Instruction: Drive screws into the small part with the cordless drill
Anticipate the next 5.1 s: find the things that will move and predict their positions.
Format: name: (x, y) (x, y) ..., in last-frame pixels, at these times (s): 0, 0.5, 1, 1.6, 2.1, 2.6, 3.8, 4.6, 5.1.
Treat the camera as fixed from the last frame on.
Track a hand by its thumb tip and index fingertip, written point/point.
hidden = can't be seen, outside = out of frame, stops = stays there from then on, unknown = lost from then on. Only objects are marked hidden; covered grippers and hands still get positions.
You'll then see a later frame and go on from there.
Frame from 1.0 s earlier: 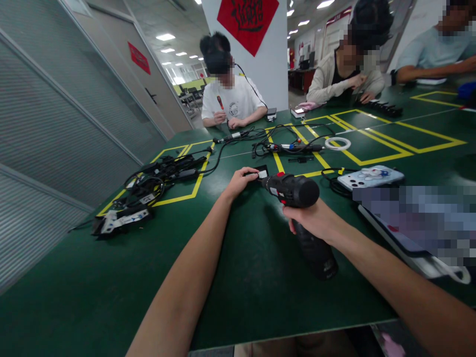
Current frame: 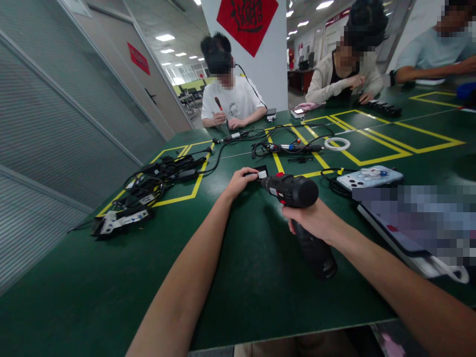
black cordless drill: (303, 211) (303, 211) (303, 212) (303, 212) (302, 212) (303, 212) (299, 217) (275, 229) (281, 241)
right hand: (284, 214)/(285, 217) (284, 215)/(285, 217) (283, 215)/(286, 220) (284, 214)/(285, 218) (283, 215)/(286, 220) (284, 214)/(286, 220) (278, 216)/(279, 213) (275, 246)/(279, 206) (261, 193)/(272, 177)

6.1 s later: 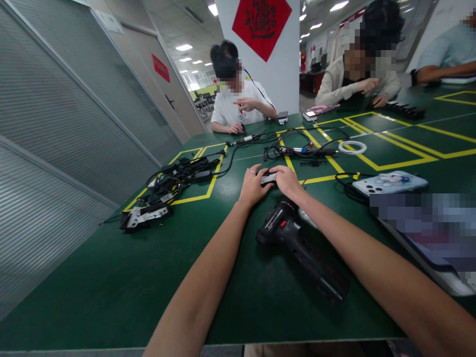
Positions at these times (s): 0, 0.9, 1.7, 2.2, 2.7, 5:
black plastic housing: (267, 178) (267, 181) (265, 182) (174, 222) (144, 256) (147, 267)
white plastic insert: (269, 178) (269, 177) (279, 174) (269, 180) (260, 186) hidden
left hand: (270, 185)/(269, 170) (273, 187)/(271, 172) (270, 192)/(263, 180) (182, 226)/(175, 220) (158, 248)/(135, 225) unknown
right hand: (278, 173)/(270, 171) (277, 179)/(275, 177) (286, 178)/(284, 173) (276, 182)/(273, 179) (266, 188)/(264, 185) (256, 200)/(251, 200)

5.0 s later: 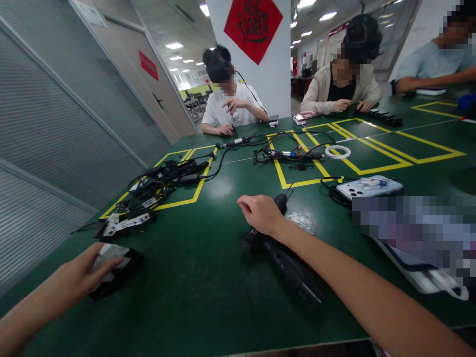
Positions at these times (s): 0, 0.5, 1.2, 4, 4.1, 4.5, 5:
white plastic insert: hidden (112, 267) (96, 283) hidden hidden hidden hidden
right hand: (242, 205)/(237, 204) (244, 205)/(237, 203) (241, 208)/(233, 189) (235, 214)/(224, 209) stops

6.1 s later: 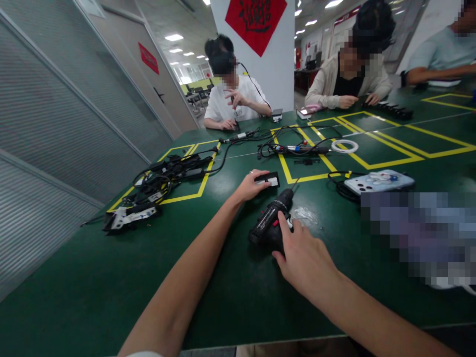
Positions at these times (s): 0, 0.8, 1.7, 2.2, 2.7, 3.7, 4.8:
black cordless drill: (280, 230) (279, 227) (204, 207) (222, 219) (226, 219) stops
left hand: (269, 182)/(269, 174) (251, 175)/(253, 169) (221, 209)/(222, 192) (233, 227)/(246, 206) (237, 227)/(247, 211) (239, 227)/(248, 214) (241, 226)/(250, 214)
right hand: (278, 250)/(279, 212) (284, 250)/(282, 208) (254, 176)/(250, 161) (264, 187)/(263, 174) (267, 179)/(265, 169) stops

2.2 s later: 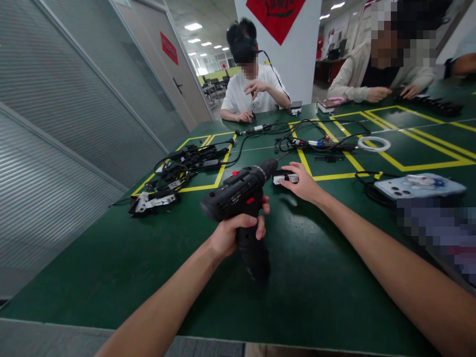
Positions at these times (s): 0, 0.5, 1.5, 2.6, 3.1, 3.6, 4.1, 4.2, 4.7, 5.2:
black cordless drill: (244, 211) (248, 212) (248, 214) (249, 215) (251, 216) (250, 216) (251, 215) (252, 216) (261, 210) (256, 214)
black plastic housing: (285, 176) (286, 168) (287, 168) (286, 168) (285, 168) stops
white plastic insert: (286, 179) (288, 172) stops
left hand: (255, 221)/(268, 200) (258, 222)/(268, 205) (260, 222)/(269, 209) (262, 221)/(271, 209) (268, 224)/(272, 215) (268, 224)/(270, 214) (269, 223)/(272, 214) (270, 224)/(273, 214) (281, 217)/(280, 210) (275, 219)/(275, 212)
right hand: (282, 182)/(282, 168) (285, 174)/(284, 163) stops

